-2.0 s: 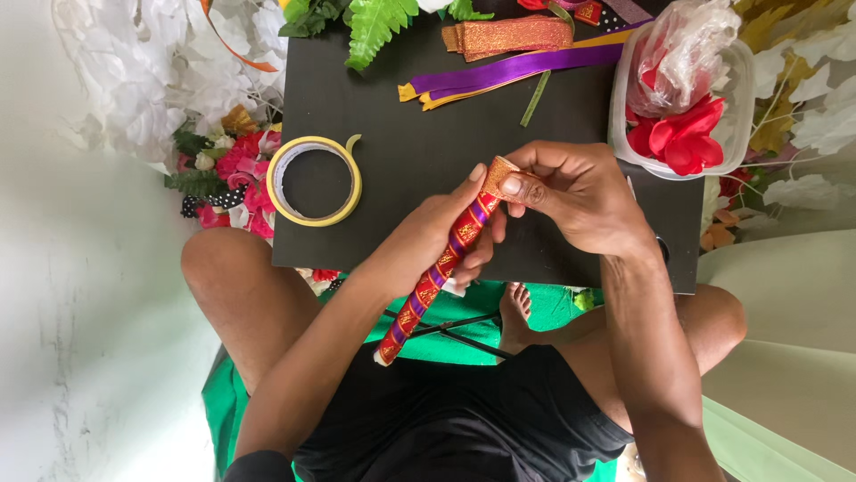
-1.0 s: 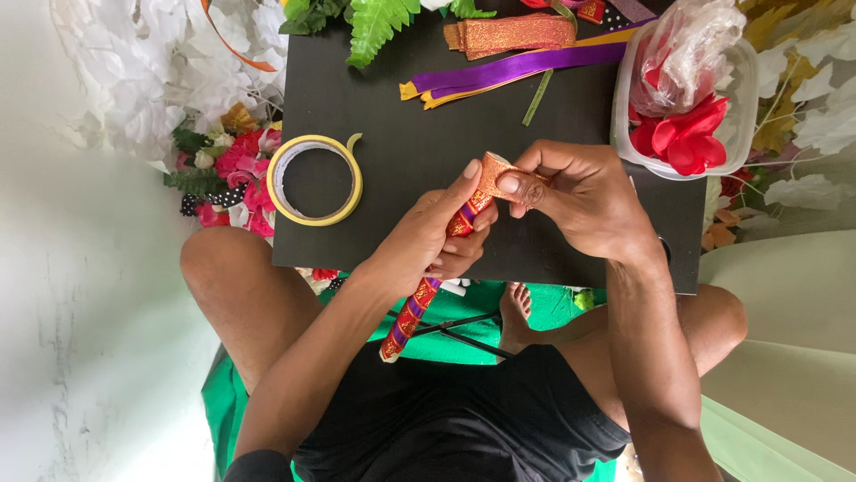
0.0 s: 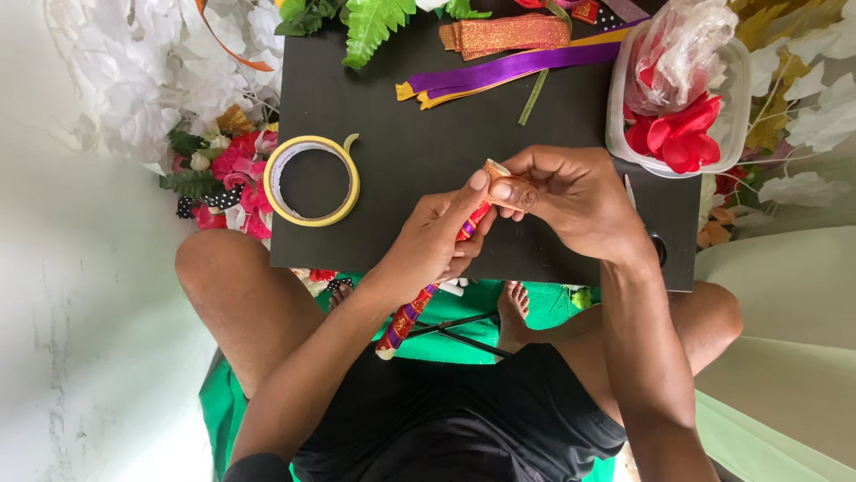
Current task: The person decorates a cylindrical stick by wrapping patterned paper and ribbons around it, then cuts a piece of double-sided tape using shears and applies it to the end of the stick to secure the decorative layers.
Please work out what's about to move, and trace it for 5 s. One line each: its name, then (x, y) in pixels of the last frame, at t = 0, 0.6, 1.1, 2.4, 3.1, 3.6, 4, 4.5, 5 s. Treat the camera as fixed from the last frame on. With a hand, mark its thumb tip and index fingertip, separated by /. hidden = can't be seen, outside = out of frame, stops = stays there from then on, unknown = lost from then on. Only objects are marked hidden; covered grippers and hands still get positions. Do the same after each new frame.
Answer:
left hand: (478, 175)/(485, 234) (471, 164)/(476, 230) (462, 171)/(470, 240) (463, 165)/(472, 230) (471, 167)/(497, 231) (465, 167)/(477, 224) (462, 163)/(476, 225) (464, 163)/(472, 230) (494, 187)/(502, 231)
right hand: (490, 190)/(491, 190) (500, 190)/(507, 200) (494, 202)/(504, 198) (495, 190)/(502, 198) (492, 194)/(486, 186) (492, 188)/(496, 193) (493, 187)/(499, 196) (495, 193)/(504, 197) (498, 194)/(495, 185)

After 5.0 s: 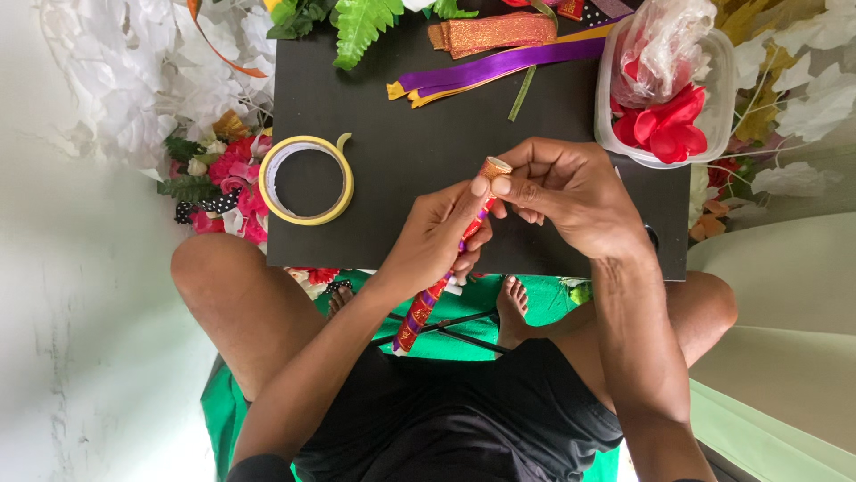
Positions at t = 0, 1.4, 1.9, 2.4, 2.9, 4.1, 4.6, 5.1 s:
red and purple decorated stick: (449, 261) (390, 241) (437, 257) (442, 256) (447, 252) (444, 270) (442, 273) (448, 277)
orange glitter ribbon strip: (494, 173) (423, 141) (478, 160) (484, 160) (488, 161) (496, 174) (497, 176) (504, 180)
small pale yellow tape piece: hidden (426, 272) (495, 170) hidden hidden hidden (495, 181) (482, 169)
left hand: (483, 180)/(494, 224) (413, 149)/(427, 196) (472, 164)/(483, 204) (482, 165)/(490, 204) (485, 168)/(498, 206) (485, 174)/(494, 226) (480, 168)/(495, 221) (491, 177)/(501, 228)
right hand: (488, 186)/(486, 178) (436, 278)/(433, 280) (507, 175)/(504, 178) (494, 169)/(496, 176) (490, 170)/(497, 179) (499, 184)/(490, 181) (513, 183)/(496, 204) (506, 183)/(500, 195)

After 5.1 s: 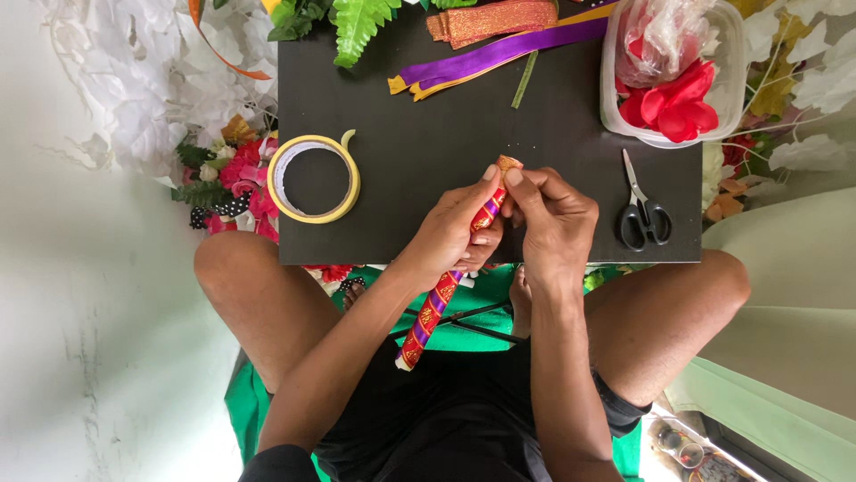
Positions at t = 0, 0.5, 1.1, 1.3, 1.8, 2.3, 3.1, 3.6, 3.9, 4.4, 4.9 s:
red and purple decorated stick: (456, 268) (453, 249) (492, 200) (505, 260) (438, 239) (426, 231) (427, 234) (429, 233) (427, 230) (434, 241) (414, 238)
orange glitter ribbon strip: (507, 169) (467, 142) (364, 164) (387, 332) (397, 340) (385, 335) (388, 337) (396, 335) (385, 325) (391, 331) hidden
orange glitter ribbon strip: hidden hidden hidden hidden hidden (467, 27) (471, 25) (480, 22) (516, 111) (525, 156) (505, 180)
small pale yellow tape piece: (484, 158) (469, 146) (364, 163) hidden hidden hidden hidden hidden hidden hidden hidden
left hand: (493, 166)/(507, 217) (446, 137)/(483, 182) (292, 138)/(405, 158) (412, 143)/(492, 174) (453, 139)/(475, 195) (443, 131)/(463, 189) (445, 132)/(464, 187) (444, 137)/(464, 182) (453, 148)/(487, 167) (462, 149)/(502, 183) (471, 170)/(490, 187)
right hand: (510, 171)/(504, 184) (498, 246)/(485, 229) (621, 232)/(601, 225) (615, 197)/(593, 191) (474, 63)/(488, 89) (473, 22)/(478, 12) (479, 6)/(481, 5) (495, 27)/(507, 29) (529, 102)/(532, 87) (526, 141)/(523, 133) (505, 163)/(511, 161)

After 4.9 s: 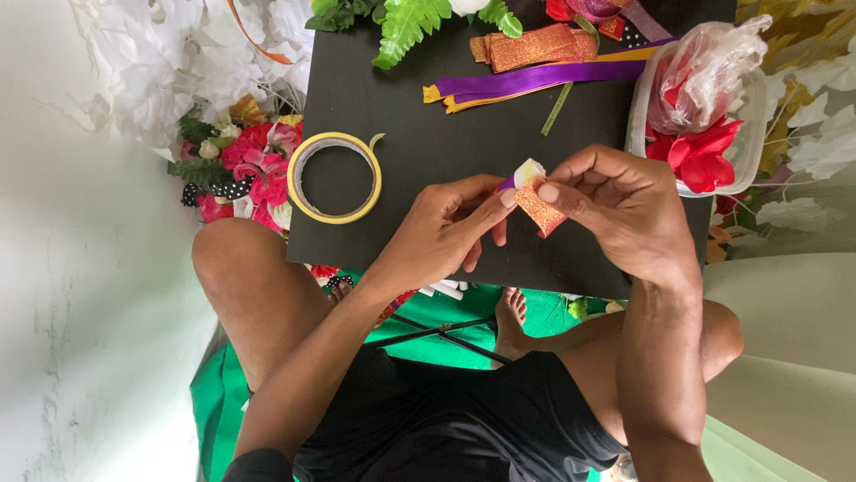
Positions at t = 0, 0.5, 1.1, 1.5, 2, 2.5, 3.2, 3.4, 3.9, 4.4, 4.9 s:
red and purple decorated stick: (441, 254) (442, 255) (436, 247) (414, 236) (392, 230) (389, 232) (395, 241) (403, 248) stops
orange glitter ribbon strip: hidden hidden hidden (314, 298) (289, 297) (284, 294) (284, 286) (291, 282) stops
orange glitter ribbon strip: (540, 208) (541, 208) (534, 208) (508, 186) (485, 185) (486, 191) (499, 211) (487, 200) stops
small pale yellow tape piece: (414, 275) (414, 275) (414, 275) (414, 275) (414, 275) (413, 275) (511, 256) (516, 219) (510, 213) stops
left hand: (513, 195)/(525, 213) (511, 195)/(533, 194) (513, 203)/(517, 195) (495, 191)/(500, 202) (472, 188)/(447, 216) (469, 194)/(456, 214) (494, 213)/(490, 226) (503, 224)/(468, 248) (501, 222)/(482, 239) (503, 223)/(465, 243) (501, 220)/(468, 241)
right hand: (541, 191)/(547, 189) (538, 186)/(548, 192) (532, 188)/(539, 187) (553, 198)/(564, 192) (420, 294)/(416, 287) (422, 281)/(420, 284) (521, 252)/(530, 249) (529, 221)/(524, 206) (515, 215)/(511, 205) (514, 227)/(517, 215) (509, 224)/(522, 181)

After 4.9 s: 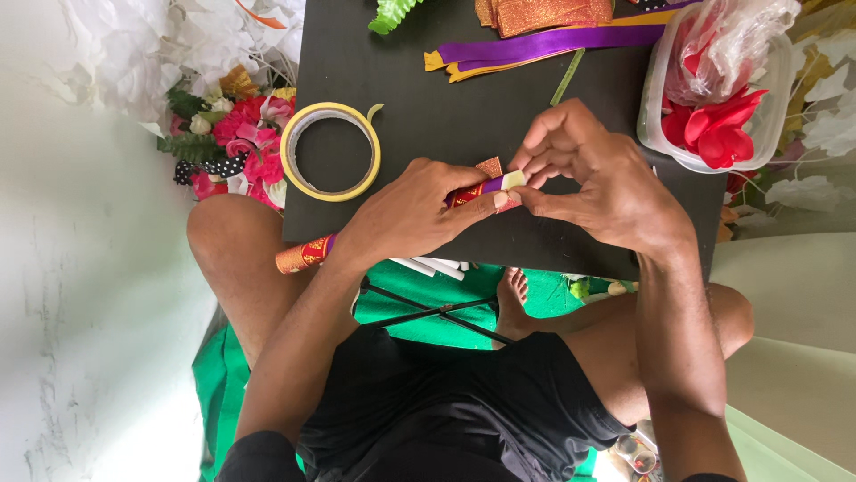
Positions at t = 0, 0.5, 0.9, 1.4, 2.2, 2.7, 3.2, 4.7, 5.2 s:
red and purple decorated stick: (403, 222) (397, 224) (403, 225) (403, 232) (491, 67) (481, 69) (479, 80) (479, 122) (479, 122)
yellow double-sided tape roll: (330, 151) (330, 151) (330, 151) (330, 151) (333, 154) (337, 162) (366, 289) (389, 309) (392, 304)
orange glitter ribbon strip: (290, 260) (286, 261) (289, 260) (288, 260) (384, 18) (375, 27) (375, 45) hidden hidden
orange glitter ribbon strip: (491, 169) (488, 167) (488, 168) (486, 174) (557, 155) (551, 152) (542, 157) (549, 189) (549, 189)
small pale yellow tape piece: (514, 182) (511, 183) (513, 189) (516, 204) hidden hidden hidden (567, 142) (567, 142)
left hand: (506, 195)/(471, 217) (503, 195)/(501, 203) (502, 198)/(505, 209) (505, 215)/(489, 226) (392, 170)/(319, 97) (389, 197)/(330, 123) (380, 325)/(371, 253) (406, 329)/(387, 262) (411, 330)/(397, 267)
right hand: (514, 199)/(529, 153) (511, 197)/(496, 171) (514, 208)/(502, 178) (511, 222)/(489, 188) (575, 121)/(591, 90) (567, 119)/(580, 82) (561, 128)/(594, 73) (411, 267)/(402, 260) (399, 259)/(397, 258)

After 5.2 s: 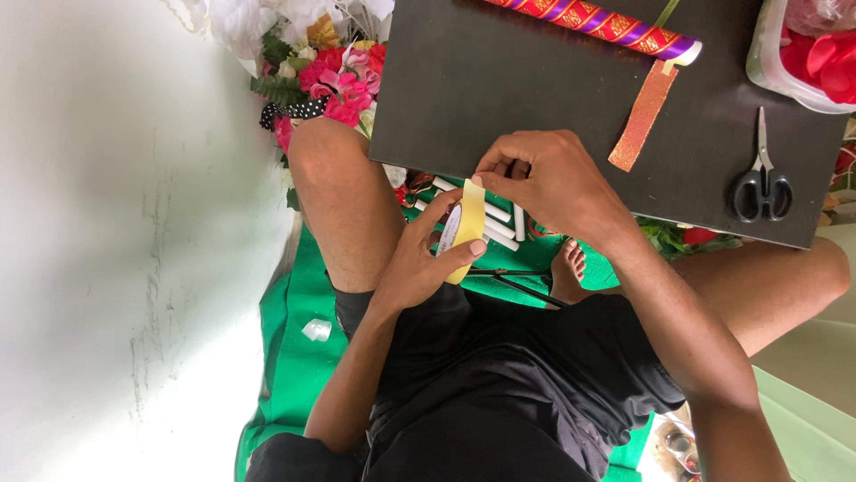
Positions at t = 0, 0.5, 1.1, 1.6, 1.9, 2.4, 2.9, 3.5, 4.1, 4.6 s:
yellow double-sided tape roll: (461, 236) (461, 235) (462, 236) (462, 240) (461, 247) (454, 260) (458, 252) (467, 246) stops
black-handled scissors: (762, 171) (762, 171) (762, 171) (762, 171) (762, 171) (762, 171) (762, 171) (760, 170) (675, 250) (552, 224)
left hand: (484, 253)/(472, 195) (485, 250)/(474, 196) (484, 250)/(473, 196) (484, 252)/(469, 200) (482, 247)/(468, 205) (473, 246)/(467, 216) (483, 215)/(482, 220) (477, 201)/(496, 209) (476, 197)/(497, 216) (473, 199)/(494, 216)
right hand: (480, 178)/(478, 178) (478, 178)/(478, 176) (474, 175)/(481, 167) (474, 182)/(492, 169) (476, 180)/(493, 171) (481, 183)/(497, 175) (489, 186)/(493, 174) (746, 205)/(784, 190) (728, 268)/(694, 252) (525, 240)/(602, 251)

